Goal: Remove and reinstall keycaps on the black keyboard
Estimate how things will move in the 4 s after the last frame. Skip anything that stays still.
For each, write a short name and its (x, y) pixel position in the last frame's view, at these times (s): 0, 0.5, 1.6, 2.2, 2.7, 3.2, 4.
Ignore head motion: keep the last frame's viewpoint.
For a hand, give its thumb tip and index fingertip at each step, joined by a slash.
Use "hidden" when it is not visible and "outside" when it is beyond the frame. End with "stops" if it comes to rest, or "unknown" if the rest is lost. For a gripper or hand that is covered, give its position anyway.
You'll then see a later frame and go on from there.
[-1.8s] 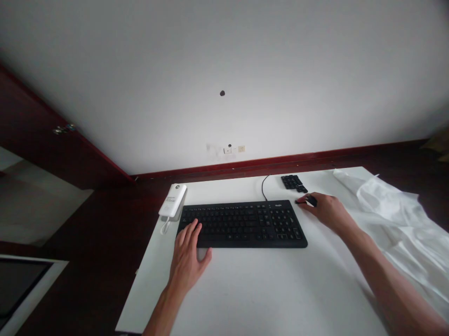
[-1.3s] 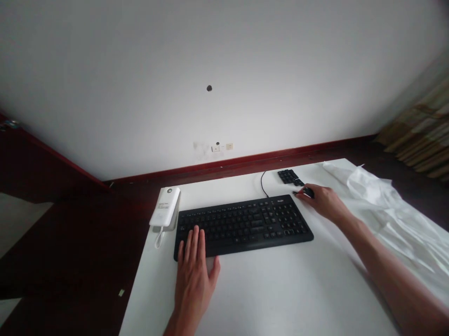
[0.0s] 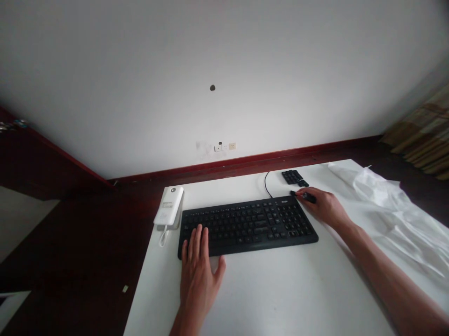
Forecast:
small black hand tool: (309, 198) (309, 198) (314, 197) (316, 198) (322, 197) (319, 232) (308, 236)
black keycap: (293, 193) (294, 193) (301, 195) (301, 195) (306, 193) (297, 230) hidden
right hand: (298, 197)/(296, 195) (299, 196)/(299, 195) (306, 199)/(304, 194) (306, 199)/(305, 194) (309, 199)/(308, 194) (305, 232)/(297, 226) (303, 235)/(291, 231)

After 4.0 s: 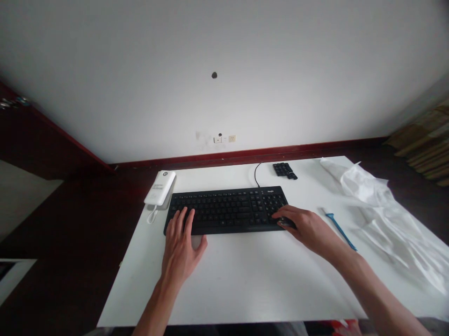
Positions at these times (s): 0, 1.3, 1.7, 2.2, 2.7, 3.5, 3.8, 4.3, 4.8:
small black hand tool: (287, 223) (300, 206) (293, 208) (290, 210) (293, 211) (290, 210) (290, 209) (308, 200) (307, 183)
right hand: (282, 222)/(272, 218) (280, 198)/(291, 218) (275, 199)/(284, 219) (272, 200)/(280, 221) (274, 201)/(282, 221) (273, 201)/(280, 222) (272, 201)/(280, 221) (288, 190)/(297, 207) (301, 182)/(298, 178)

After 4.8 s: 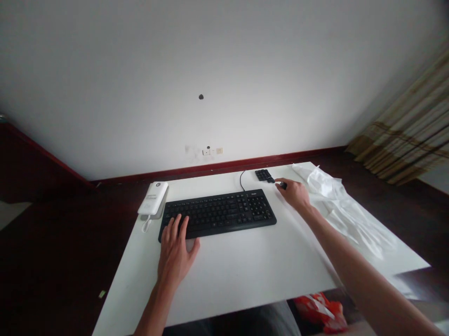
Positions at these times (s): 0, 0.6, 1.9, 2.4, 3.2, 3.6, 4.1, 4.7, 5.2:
small black hand tool: (283, 185) (276, 186) (277, 214) (272, 216) (290, 194) (281, 200) (278, 202) (277, 204) (297, 199)
black keycap: (272, 181) (269, 185) (265, 213) (263, 214) hidden hidden hidden hidden hidden
left hand: (195, 237)/(188, 217) (194, 237)/(188, 218) (195, 237)/(188, 217) (195, 237)/(188, 217) (195, 237)/(188, 217) (195, 237)/(189, 217) (195, 237)/(189, 216) (196, 236)/(190, 215) (212, 243)/(216, 222)
right hand: (278, 184)/(276, 181) (273, 187)/(272, 186) (271, 214)/(265, 214) (270, 216)/(264, 215) (275, 184)/(285, 201) (265, 193)/(274, 208) (263, 197)/(271, 212) (263, 200)/(269, 214) (281, 191)/(288, 205)

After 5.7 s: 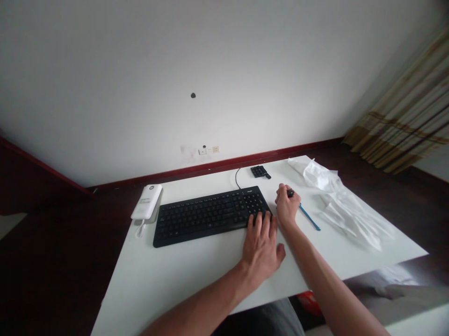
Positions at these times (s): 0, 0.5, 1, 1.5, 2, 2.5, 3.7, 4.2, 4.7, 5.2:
small black hand tool: (290, 193) (277, 176) (276, 180) (277, 208) (271, 208) (271, 206) (271, 206) (284, 200) (282, 192) (278, 194)
black keycap: (269, 176) (267, 176) (268, 179) (266, 209) (263, 209) (263, 210) (264, 209) hidden hidden hidden
left hand: (284, 243)/(275, 215) (279, 242)/(270, 213) (280, 246)/(270, 217) (281, 250)/(266, 221) (281, 249)/(266, 222) (282, 250)/(266, 221) (282, 250)/(272, 226) stops
right hand: (281, 185)/(278, 195) (269, 177)/(271, 171) (270, 182)/(269, 180) (269, 211)/(267, 208) (266, 211)/(267, 210) (267, 211)/(266, 208) (267, 211)/(268, 210) (266, 198)/(275, 207) (266, 187)/(278, 202) (262, 188)/(273, 204)

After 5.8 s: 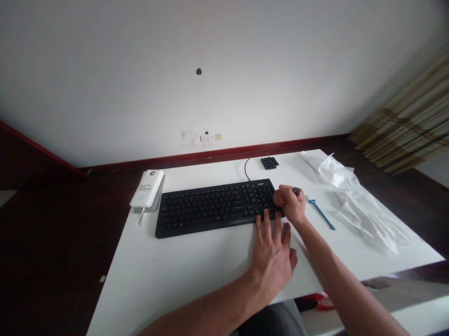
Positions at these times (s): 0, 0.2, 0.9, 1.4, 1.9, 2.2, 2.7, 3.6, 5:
small black hand tool: (297, 191) (297, 191) (297, 190) (299, 182) (299, 163) (293, 162) (286, 166) (290, 173) (282, 180)
black keycap: hidden hidden hidden hidden hidden hidden (278, 164) (278, 185) (273, 190)
right hand: (278, 184)/(287, 202) (278, 185)/(287, 202) (281, 182)/(289, 199) (298, 167)/(301, 179) (288, 157)/(289, 164) (288, 161)/(282, 157) (284, 168)/(277, 162) (278, 183)/(276, 183) (272, 193)/(278, 192)

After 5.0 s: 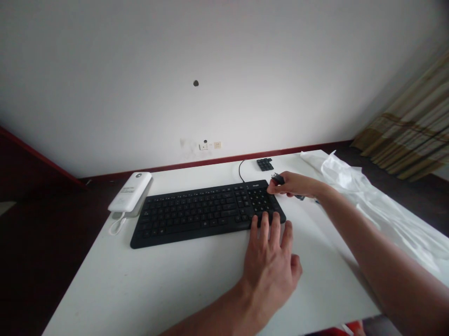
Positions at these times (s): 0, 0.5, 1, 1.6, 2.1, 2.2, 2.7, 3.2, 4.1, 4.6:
small black hand tool: (279, 179) (278, 180) (284, 168) (285, 172) (281, 174) (281, 174) (278, 176) (301, 164) (272, 169) (273, 171)
right hand: (267, 194)/(275, 194) (267, 195)/(272, 193) (267, 170)/(280, 177) (267, 172)/(284, 184) (263, 176)/(280, 186) (262, 177)/(279, 187) (260, 178)/(277, 189) (284, 158)/(297, 170) (273, 173)/(262, 166) (267, 173)/(263, 170)

